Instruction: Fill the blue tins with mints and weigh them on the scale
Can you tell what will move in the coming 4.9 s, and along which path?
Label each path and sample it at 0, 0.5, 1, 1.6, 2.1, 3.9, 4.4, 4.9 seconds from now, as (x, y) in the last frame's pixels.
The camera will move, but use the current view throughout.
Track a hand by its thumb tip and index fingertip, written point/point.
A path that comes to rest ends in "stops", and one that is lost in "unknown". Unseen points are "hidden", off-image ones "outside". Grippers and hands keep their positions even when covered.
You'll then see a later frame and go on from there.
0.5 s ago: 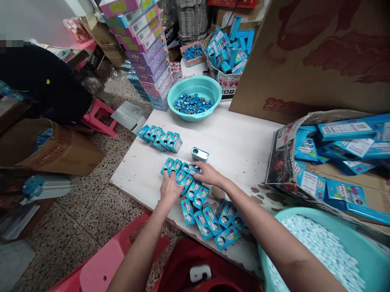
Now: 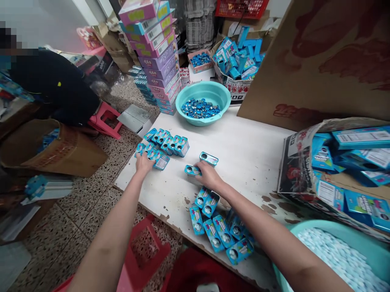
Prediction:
teal basin of white mints: (335, 261) (335, 261) (335, 261) (335, 261) (335, 261) (335, 261) (335, 261) outside
blue mint tin: (208, 159) (208, 159) (208, 159) (208, 159) (208, 159) (208, 159) (186, 154) hidden
blue mint tin: (193, 170) (172, 159) (171, 156) (171, 156) (171, 156) (171, 156) hidden hidden
blue mint tin: (196, 219) (196, 219) (193, 214) (162, 169) (160, 169) (160, 169) (160, 169) hidden
pair of blue mint tins: (207, 200) (207, 200) (202, 204) (177, 165) (175, 163) (175, 163) (175, 163) hidden
bunch of blue mint tins: (228, 235) (228, 235) (228, 235) (228, 235) (234, 235) (174, 181) (176, 180) hidden
left hand: (155, 160)/(150, 155) (159, 166)/(153, 156) (189, 218)/(187, 201) (166, 184)/(159, 173) (211, 236)/(228, 227) unknown
right hand: (197, 175)/(193, 168) (182, 167)/(178, 158) (206, 202)/(196, 194) (185, 175)/(183, 160) (248, 258)/(230, 218) (184, 191)/(185, 167) (193, 160)/(189, 148) (339, 278)/(327, 259)

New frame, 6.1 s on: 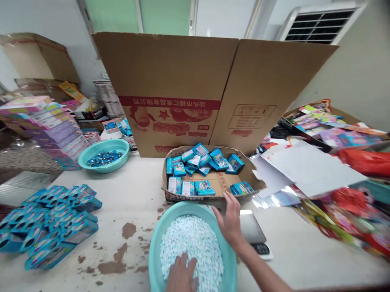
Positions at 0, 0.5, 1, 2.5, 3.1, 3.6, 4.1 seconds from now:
teal basin of white mints: (192, 251) (201, 263) stops
blue mint tin: hidden hidden (220, 172) (204, 240) (199, 235) (199, 235) (196, 238)
left hand: (194, 285)/(196, 265) (194, 225)/(194, 227) (190, 259)/(183, 242) (186, 248)/(189, 255) (194, 227)/(192, 233) (195, 230)/(198, 232) (199, 235)/(202, 234)
right hand: (216, 207)/(224, 194) (189, 165)/(188, 155) (220, 183)/(218, 179) (218, 262)/(213, 241) (212, 252)/(211, 241) (211, 254)/(210, 238) (210, 254)/(209, 239)

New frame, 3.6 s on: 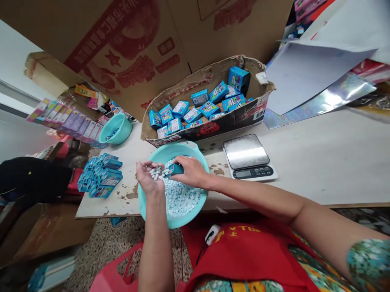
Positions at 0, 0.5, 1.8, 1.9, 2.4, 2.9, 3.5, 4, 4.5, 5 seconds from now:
blue mint tin: (176, 169) (174, 171) (175, 180) (175, 181) (173, 179) (174, 176) (171, 178) (227, 143) (239, 144) (239, 144)
blue mint tin: (239, 79) (239, 79) (239, 79) (239, 79) (239, 79) (239, 79) (239, 79) (239, 79) (235, 78) (223, 75)
left hand: (137, 161)/(149, 164) (134, 164)/(151, 165) (152, 176)/(151, 178) (144, 175)/(145, 178) (141, 168)/(145, 173) (139, 166)/(143, 171) (132, 170)/(137, 175) (188, 192)/(176, 183) (188, 185)/(189, 181) (165, 172)/(166, 172)
right hand: (171, 179)/(172, 168) (173, 180)/(172, 169) (174, 186)/(171, 179) (171, 189)/(170, 181) (170, 187)/(168, 178) (171, 183)/(167, 174) (169, 189)/(167, 175) (229, 151)/(232, 137) (228, 73)/(231, 65) (226, 73)/(224, 69)

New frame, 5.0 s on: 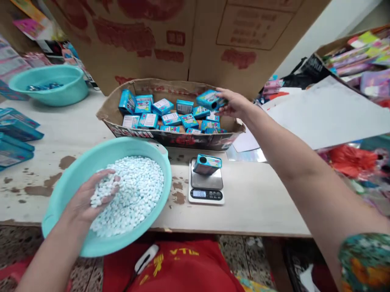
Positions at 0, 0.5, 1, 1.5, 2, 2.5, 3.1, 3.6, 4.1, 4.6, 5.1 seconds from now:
blue mint tin: (211, 101) (133, 177) (131, 172) (124, 183) (125, 179) (131, 176) (133, 168) (128, 181) (124, 184) (124, 180) (127, 181)
left hand: (116, 173)/(117, 174) (118, 177)/(118, 178) (105, 179)/(103, 182) (77, 162)/(85, 167) (89, 153)/(90, 163) (100, 157)/(108, 161) (150, 210)/(155, 194) (105, 179)/(100, 179) (61, 156)/(80, 165) (69, 150)/(89, 169) (69, 146)/(91, 168)
right hand: (219, 100)/(218, 96) (127, 175)/(131, 157) (116, 186)/(129, 168) (109, 205)/(118, 185) (115, 193)/(123, 176) (120, 190)/(126, 175) (128, 174)/(136, 161) (122, 194)/(125, 179) (103, 198)/(114, 180) (105, 195)/(115, 176) (107, 191)/(118, 176)

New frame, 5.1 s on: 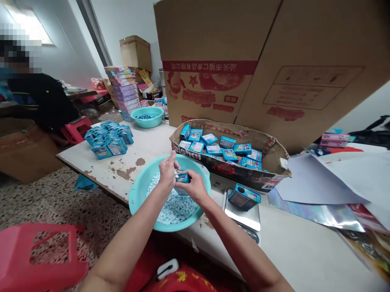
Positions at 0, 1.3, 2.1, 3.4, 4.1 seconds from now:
blue mint tin: (182, 182) (235, 188) (250, 196) (179, 186) (250, 199)
left hand: (173, 150)/(173, 164) (167, 174)/(167, 174) (174, 172)/(175, 177) (166, 155)/(166, 167) (171, 197)/(168, 191)
right hand: (175, 182)/(180, 176) (238, 194)/(241, 181) (262, 204)/(273, 196) (175, 192)/(179, 181) (247, 201)/(254, 193)

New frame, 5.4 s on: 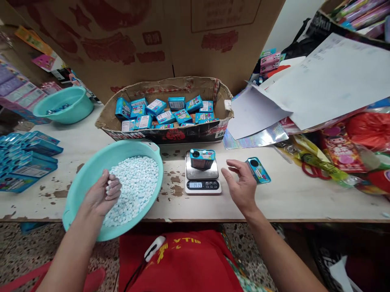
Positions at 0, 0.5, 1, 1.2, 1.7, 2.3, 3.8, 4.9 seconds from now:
left hand: (112, 172)/(113, 177) (185, 119)/(187, 132) (194, 118)/(197, 135) (192, 119)/(196, 134) (177, 121)/(177, 134) (144, 195)/(144, 196) (195, 150)/(201, 154) (191, 141)/(191, 143)
right hand: (222, 170)/(225, 162) (197, 164)/(200, 151) (199, 159)/(206, 142) (199, 159)/(205, 142) (210, 167)/(216, 149) (221, 191)/(219, 182) (228, 187)/(225, 181) (234, 190)/(234, 184)

